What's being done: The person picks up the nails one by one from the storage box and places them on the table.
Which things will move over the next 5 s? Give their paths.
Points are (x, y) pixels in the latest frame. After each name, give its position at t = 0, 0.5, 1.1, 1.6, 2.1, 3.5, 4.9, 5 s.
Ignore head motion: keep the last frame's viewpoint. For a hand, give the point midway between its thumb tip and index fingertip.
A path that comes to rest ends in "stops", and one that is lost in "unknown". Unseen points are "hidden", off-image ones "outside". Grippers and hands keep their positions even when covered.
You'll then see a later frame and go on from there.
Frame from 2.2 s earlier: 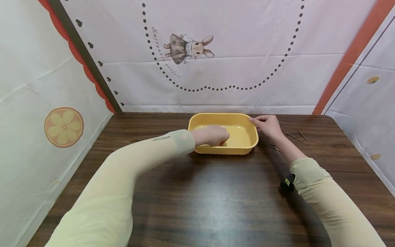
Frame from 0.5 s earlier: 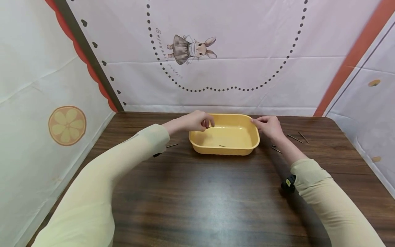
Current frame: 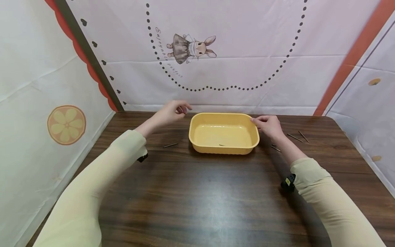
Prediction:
thin metal nail: (188, 113) (169, 118) (163, 131) (160, 134) stops
left hand: (186, 113) (165, 119) (159, 130) (157, 134) (157, 134) (175, 98) (219, 99) (221, 102)

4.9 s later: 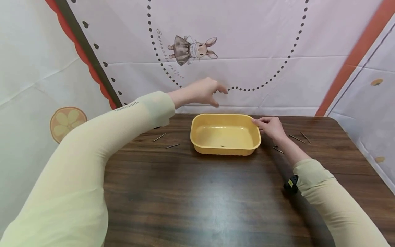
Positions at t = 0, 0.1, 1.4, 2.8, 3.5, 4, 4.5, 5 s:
thin metal nail: (223, 146) (223, 146) hidden hidden hidden hidden (232, 144) (229, 138)
left hand: (220, 100) (222, 103) (231, 144) (223, 146) (221, 144) (223, 144) (226, 145) (221, 138)

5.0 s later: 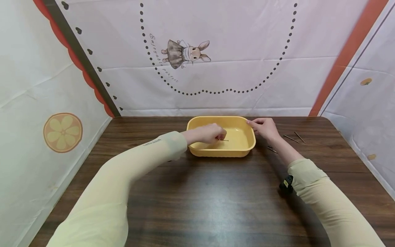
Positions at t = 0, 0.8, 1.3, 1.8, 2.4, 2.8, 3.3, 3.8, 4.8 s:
thin metal nail: (224, 140) (205, 118) (185, 108) (166, 112) (149, 127) (147, 133) stops
left hand: (216, 140) (200, 117) (180, 109) (163, 114) (148, 127) (143, 131) (143, 134) (143, 135) (144, 128)

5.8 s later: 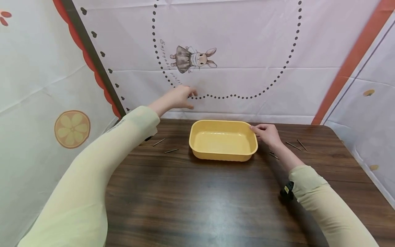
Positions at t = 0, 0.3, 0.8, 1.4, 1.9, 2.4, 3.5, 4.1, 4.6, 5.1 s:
thin metal nail: hidden hidden hidden hidden hidden hidden (221, 149) (215, 138) (203, 127) (186, 119)
left hand: (192, 102) (203, 108) (217, 131) (224, 148) (224, 151) (220, 149) (216, 147) (208, 138) (199, 126) (184, 119)

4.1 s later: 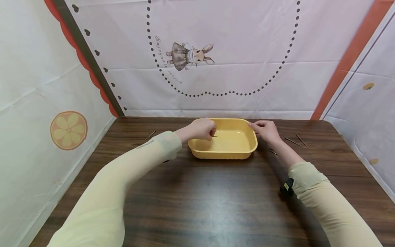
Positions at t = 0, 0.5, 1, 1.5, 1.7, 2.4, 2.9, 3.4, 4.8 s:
thin metal nail: (214, 137) (201, 126) (184, 117) (165, 119) (155, 122) (137, 133) (136, 138) (136, 139) hidden
left hand: (206, 137) (197, 125) (182, 117) (163, 119) (153, 122) (134, 133) (131, 138) (132, 139) (135, 138)

